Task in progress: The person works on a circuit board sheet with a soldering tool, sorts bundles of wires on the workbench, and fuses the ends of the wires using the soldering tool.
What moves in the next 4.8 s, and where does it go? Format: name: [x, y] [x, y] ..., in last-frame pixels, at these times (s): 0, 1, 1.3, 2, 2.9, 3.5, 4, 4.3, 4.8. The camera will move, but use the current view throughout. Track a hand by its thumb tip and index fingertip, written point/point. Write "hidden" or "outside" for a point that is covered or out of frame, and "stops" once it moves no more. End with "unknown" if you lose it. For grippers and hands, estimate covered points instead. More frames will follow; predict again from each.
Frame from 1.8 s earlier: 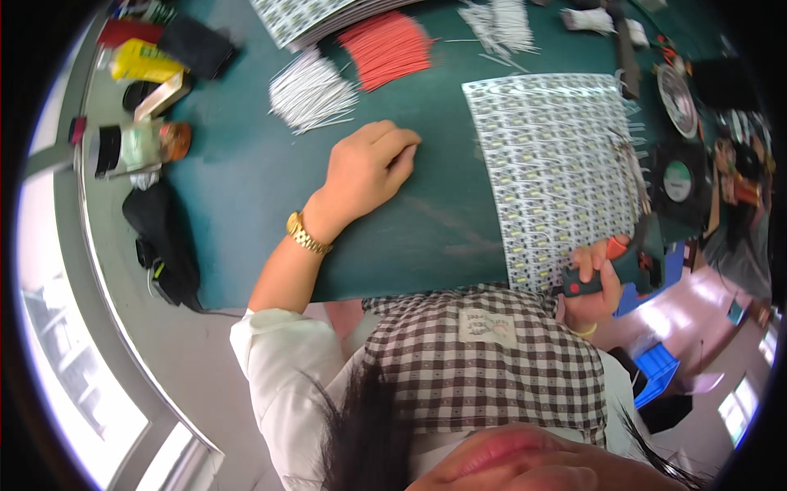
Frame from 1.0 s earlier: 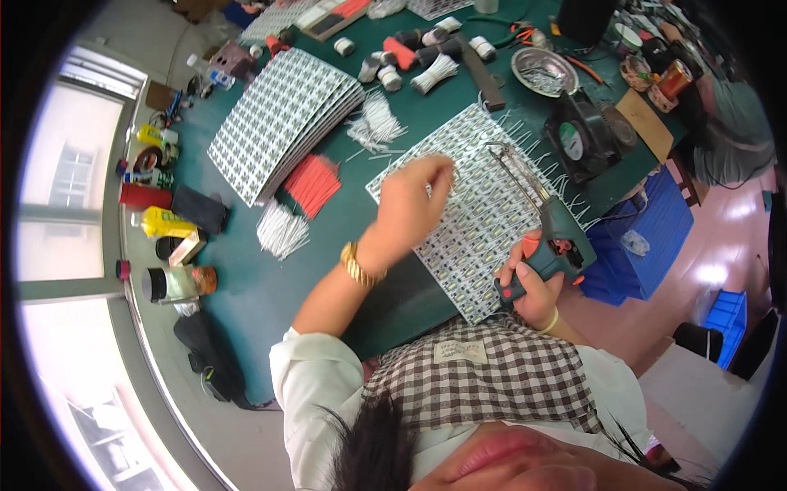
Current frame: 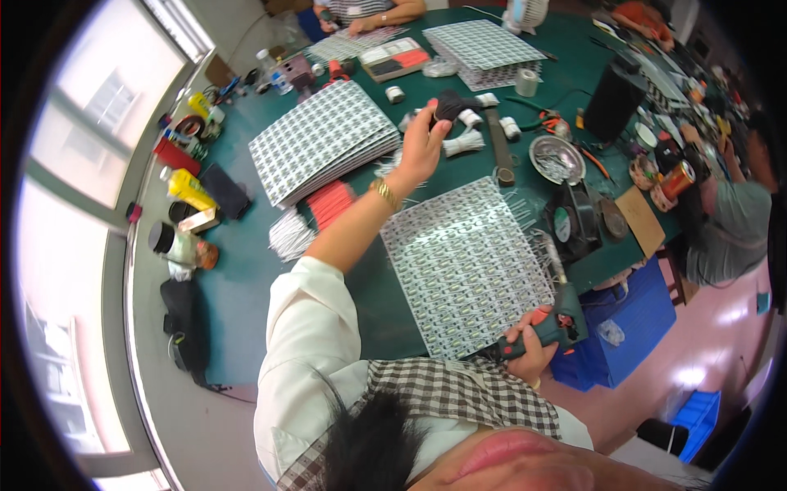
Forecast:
green soldering gun with orange trigger: [566, 313] [434, 252] [459, 237] [454, 244] [414, 254] [439, 281] [433, 266] [433, 268] [452, 269]
bundle of black wires: [450, 106] [332, 278] [327, 255] [313, 253] [338, 280] [343, 289] [349, 290] [350, 291] [357, 292]
tan rubber band: hidden hidden hidden [350, 257] [381, 279] [389, 285] [395, 291] [399, 294] [404, 299]
left hand: [454, 126]/[450, 118] [384, 290]/[394, 290] [367, 254]/[379, 250] [331, 245]/[389, 228] [367, 271]/[396, 264] [378, 290]/[413, 279] [386, 291]/[416, 280] [387, 288]/[414, 285] [383, 282]/[425, 288]
right hand: [527, 328]/[541, 306] [405, 290]/[414, 262] [422, 272]/[432, 246] [412, 282]/[424, 247] [384, 281]/[382, 270] [401, 290]/[399, 279] [399, 291]/[397, 279] [403, 294]/[402, 279] [415, 300]/[416, 278]

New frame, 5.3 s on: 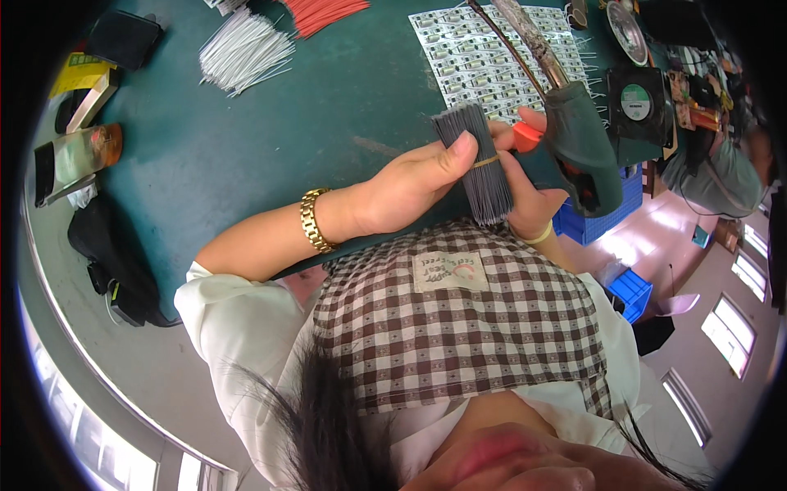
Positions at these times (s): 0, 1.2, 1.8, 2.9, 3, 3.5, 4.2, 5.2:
green soldering gun with orange trigger: [578, 141] [552, 139] [520, 130] [606, 140] [605, 143] [670, 139] [656, 6] [647, 129]
bundle of black wires: [477, 164] [460, 154] [419, 162] [138, 111] [175, 110] [160, 126] [171, 131] [171, 133]
tan rubber band: [484, 162] [463, 151] [421, 159] hidden hidden hidden hidden outside
left hand: [465, 128]/[509, 136] [450, 132]/[497, 124] [423, 105]/[425, 134] [147, 96]/[133, 108] [194, 101]/[168, 114] [174, 120]/[149, 118] [158, 133]/[156, 131] [139, 142]/[138, 140]
right hand: [488, 165]/[514, 112] [476, 154]/[478, 138] [458, 172]/[459, 156] [563, 150]/[572, 126] [564, 151]/[572, 127] [629, 147]/[642, 123] [629, 2]/[641, 14] [609, 141]/[614, 115]

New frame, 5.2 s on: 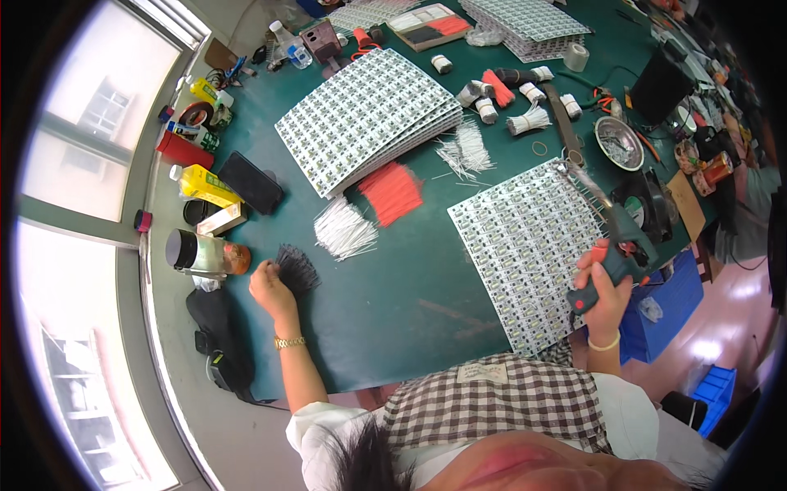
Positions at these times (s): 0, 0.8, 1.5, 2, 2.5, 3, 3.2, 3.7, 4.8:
green soldering gun with orange trigger: [627, 239] [603, 256] [597, 262] [588, 258] [590, 257] [592, 256] [595, 255] [606, 267] [543, 250]
small bunch of black wires: hidden [240, 293] [320, 269] [333, 262] [323, 267] hidden hidden hidden [435, 220]
left hand: [268, 266]/[268, 263] [239, 283]/[244, 276] [331, 264]/[321, 250] [338, 265]/[332, 255] [321, 268]/[326, 254] [339, 258]/[326, 244] [344, 273]/[326, 255] [380, 281]/[388, 272] [440, 220]/[438, 213]
right hand: [596, 265]/[600, 241] [579, 283]/[577, 262] [572, 291]/[570, 267] [561, 289]/[561, 265] [565, 286]/[565, 263] [568, 284]/[567, 261] [570, 283]/[570, 260] [576, 293]/[577, 269] [517, 284]/[515, 260]

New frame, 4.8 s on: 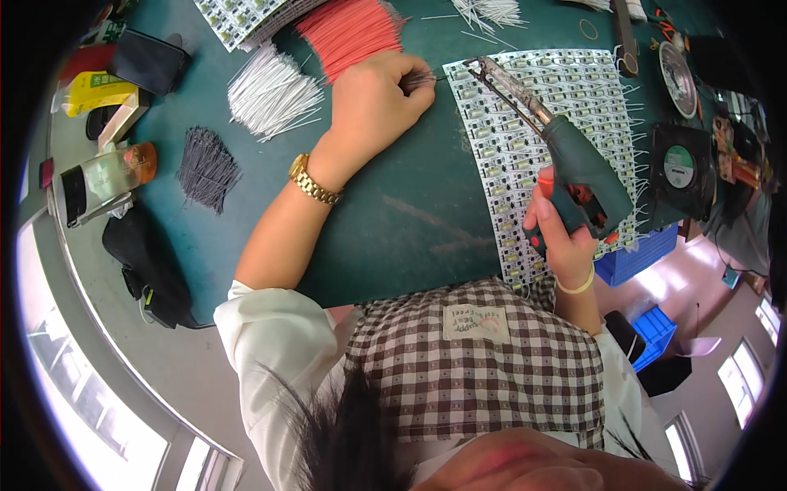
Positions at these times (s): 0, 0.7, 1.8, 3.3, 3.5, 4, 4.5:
green soldering gun with orange trigger: [585, 172] [565, 173] [594, 173] [574, 200] [588, 205] [562, 196] [588, 198]
small bunch of black wires: [417, 81] [416, 82] [418, 84] [430, 99] [429, 99] [430, 100] hidden
left hand: [426, 82]/[423, 72] [420, 82]/[420, 72] [426, 83]/[423, 72] [436, 99]/[435, 94] stops
right hand: [537, 207]/[539, 169] [518, 207]/[524, 194] [543, 201]/[550, 164] [521, 231]/[527, 215] [533, 230]/[539, 202] [520, 228]/[524, 210] [531, 226]/[538, 202]

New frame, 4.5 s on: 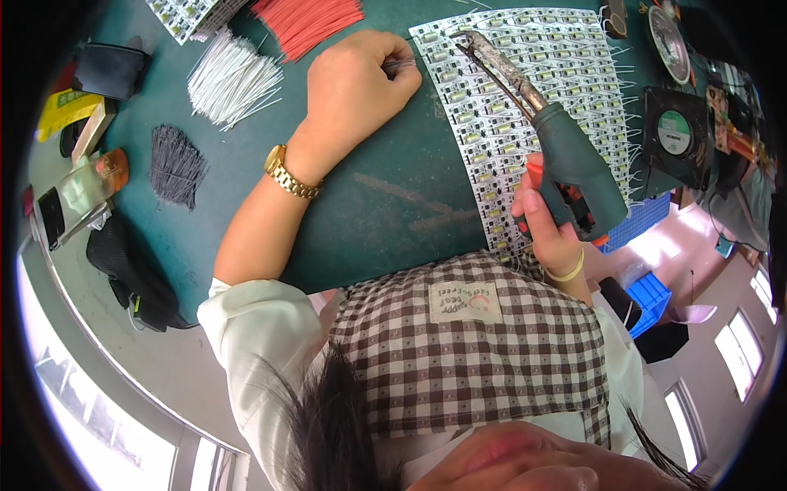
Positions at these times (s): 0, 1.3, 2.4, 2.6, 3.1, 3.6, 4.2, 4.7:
green soldering gun with orange trigger: [578, 163] [558, 180] [576, 182] [577, 190] [560, 205] [550, 199] [587, 207] [588, 235]
small bunch of black wires: hidden [403, 76] [395, 45] [393, 55] [411, 98] [414, 98] [416, 97] [372, 74]
right hand: [517, 195]/[523, 169] [516, 210]/[520, 189] [524, 210]/[527, 196] [523, 219]/[526, 204] [512, 232]/[517, 214] [512, 228]/[514, 204] [535, 231]/[545, 197] [536, 252]/[544, 215]

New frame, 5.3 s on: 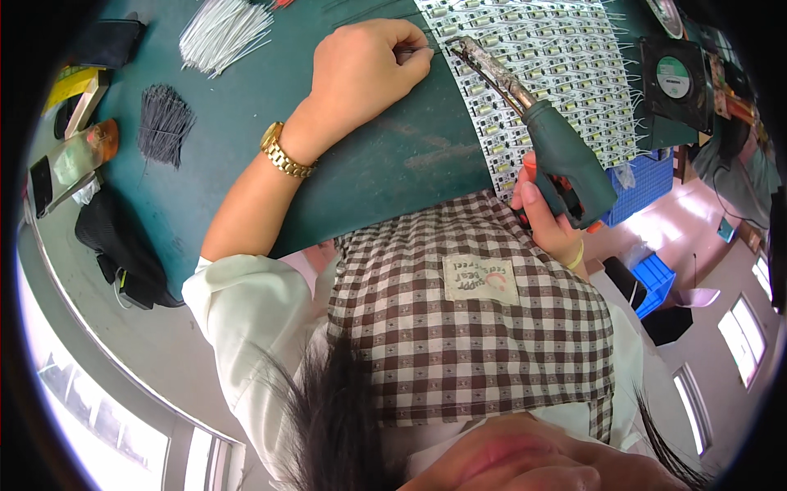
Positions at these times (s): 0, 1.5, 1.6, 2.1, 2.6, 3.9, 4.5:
green soldering gun with orange trigger: [569, 156] [635, 160] [627, 157] [635, 166] [573, 1] outside hidden
left hand: [425, 55]/[417, 45] [421, 51]/[414, 42] [417, 51]/[410, 43] [367, 2]/[372, 6] [547, 86]/[566, 46] outside unknown
right hand: [518, 186]/[520, 173] [596, 188]/[591, 146] [608, 189]/[592, 149] [623, 192]/[601, 151] [545, 82]/[587, 1] unknown

